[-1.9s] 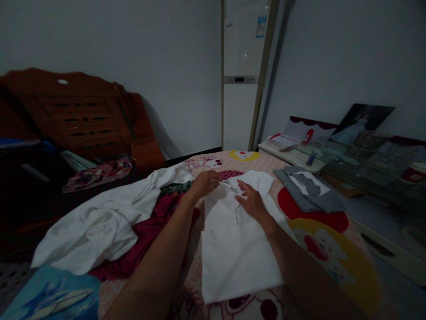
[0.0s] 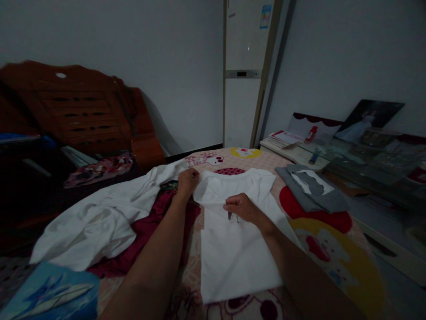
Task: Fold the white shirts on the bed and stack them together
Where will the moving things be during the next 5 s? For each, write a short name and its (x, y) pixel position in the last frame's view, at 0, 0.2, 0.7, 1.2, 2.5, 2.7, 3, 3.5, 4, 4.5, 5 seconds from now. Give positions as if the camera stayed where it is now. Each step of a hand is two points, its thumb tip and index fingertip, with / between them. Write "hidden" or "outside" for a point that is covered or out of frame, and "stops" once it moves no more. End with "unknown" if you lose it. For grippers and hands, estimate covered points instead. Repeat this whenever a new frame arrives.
left hand: (198, 176)/(199, 175) (200, 178)/(200, 179) (198, 172)/(198, 172) (202, 169)/(203, 165) (205, 174)/(215, 170) (204, 173)/(211, 171) (202, 170)/(205, 167) (205, 169)/(208, 167) (236, 184)/(238, 185) stops
right hand: (224, 208)/(232, 215) (224, 209)/(233, 215) (232, 193)/(237, 200) (251, 183)/(250, 184) (249, 185)/(248, 186) (247, 187)/(247, 188) (249, 185)/(247, 186) (247, 182)/(250, 181) (247, 189)/(244, 187) (247, 201)/(242, 199) (246, 217)/(248, 217)

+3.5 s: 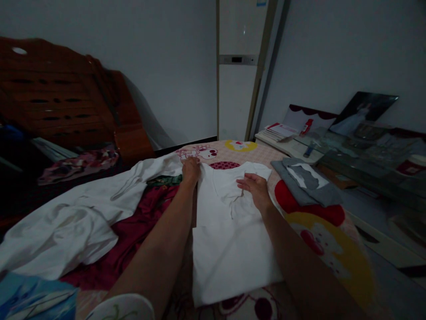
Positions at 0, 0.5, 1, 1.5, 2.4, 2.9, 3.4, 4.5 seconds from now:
left hand: (198, 163)/(200, 161) (230, 179)/(233, 180) (228, 179)/(232, 179) (229, 179)/(231, 179) (229, 178)/(233, 176) (229, 174)/(231, 173) (233, 178)/(236, 179) (239, 180)/(243, 177)
right hand: (242, 177)/(245, 176) (242, 184)/(239, 182) (242, 196)/(237, 195) (240, 213)/(243, 212) (244, 191)/(241, 189) unknown

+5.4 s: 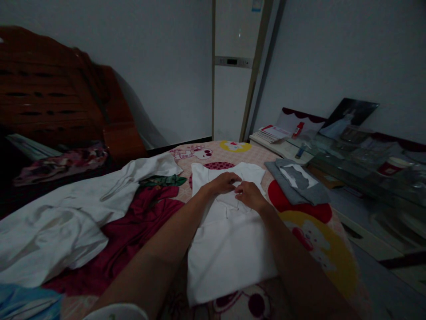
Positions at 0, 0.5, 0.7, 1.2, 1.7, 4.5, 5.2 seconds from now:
left hand: (234, 188)/(242, 183) (238, 191)/(245, 185) (239, 192)/(245, 186) (238, 172)/(237, 170) (226, 175)/(230, 167) (218, 196)/(227, 191) (218, 196)/(221, 194)
right hand: (237, 193)/(235, 194) (255, 184)/(256, 184) (255, 185)/(257, 184) (235, 191)/(231, 189) (234, 194)/(230, 192) unknown

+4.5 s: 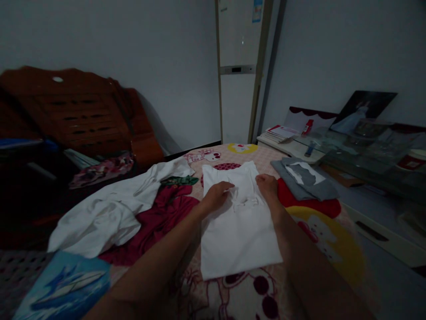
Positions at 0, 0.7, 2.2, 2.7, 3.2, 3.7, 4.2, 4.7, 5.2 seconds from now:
white shirt: (238, 220) (237, 222) (241, 220) (240, 221) (241, 219) (241, 215) (238, 204) stops
left hand: (226, 192)/(234, 188) (226, 193)/(229, 191) (229, 199)/(230, 199) (233, 222)/(227, 214) (233, 220)/(227, 216) (227, 205)/(228, 204) (218, 191)/(221, 189) (215, 185)/(219, 182) (215, 186)/(218, 183)

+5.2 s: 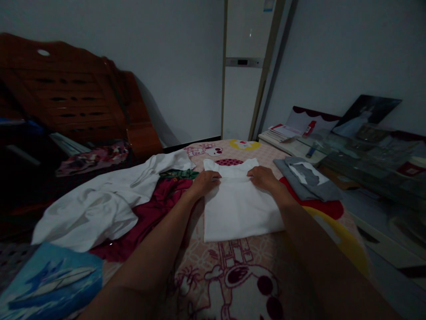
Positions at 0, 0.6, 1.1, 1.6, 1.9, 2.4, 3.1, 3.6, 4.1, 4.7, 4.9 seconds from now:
white shirt: (240, 200) (240, 200) (237, 191) stops
left hand: (218, 182)/(221, 179) (217, 182)/(220, 180) (213, 162)/(215, 160) (210, 165)/(212, 160) (218, 182)/(219, 175) (203, 192)/(205, 188) (215, 215)/(219, 191) (215, 198)/(213, 184) (210, 173)/(211, 167) (208, 176)/(212, 164) (205, 176)/(209, 165)
right hand: (253, 179)/(247, 178) (253, 179)/(248, 178) (248, 159)/(244, 159) (251, 165)/(245, 161) (250, 186)/(250, 180) (267, 187)/(267, 186) (270, 188)/(272, 192) (271, 189)/(272, 190) unknown

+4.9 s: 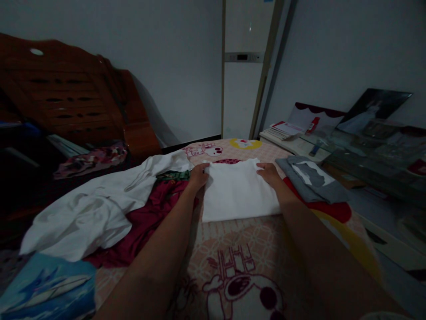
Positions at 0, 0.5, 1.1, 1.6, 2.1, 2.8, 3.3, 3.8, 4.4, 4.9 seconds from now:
left hand: (205, 177)/(209, 166) (203, 177)/(205, 168) (205, 187)/(207, 180) (228, 199)/(228, 184) (222, 196)/(226, 184) (223, 197)/(225, 183) (225, 196)/(226, 182) (225, 196)/(225, 182) (227, 182)/(227, 172) (215, 165)/(216, 163)
right hand: (258, 172)/(256, 165) (264, 179)/(262, 173) (260, 192)/(260, 183) (246, 202)/(245, 189) (230, 218)/(225, 203) (215, 244)/(206, 226) (245, 198)/(245, 187) (252, 197)/(252, 186) (241, 183)/(242, 174) (250, 166)/(244, 162)

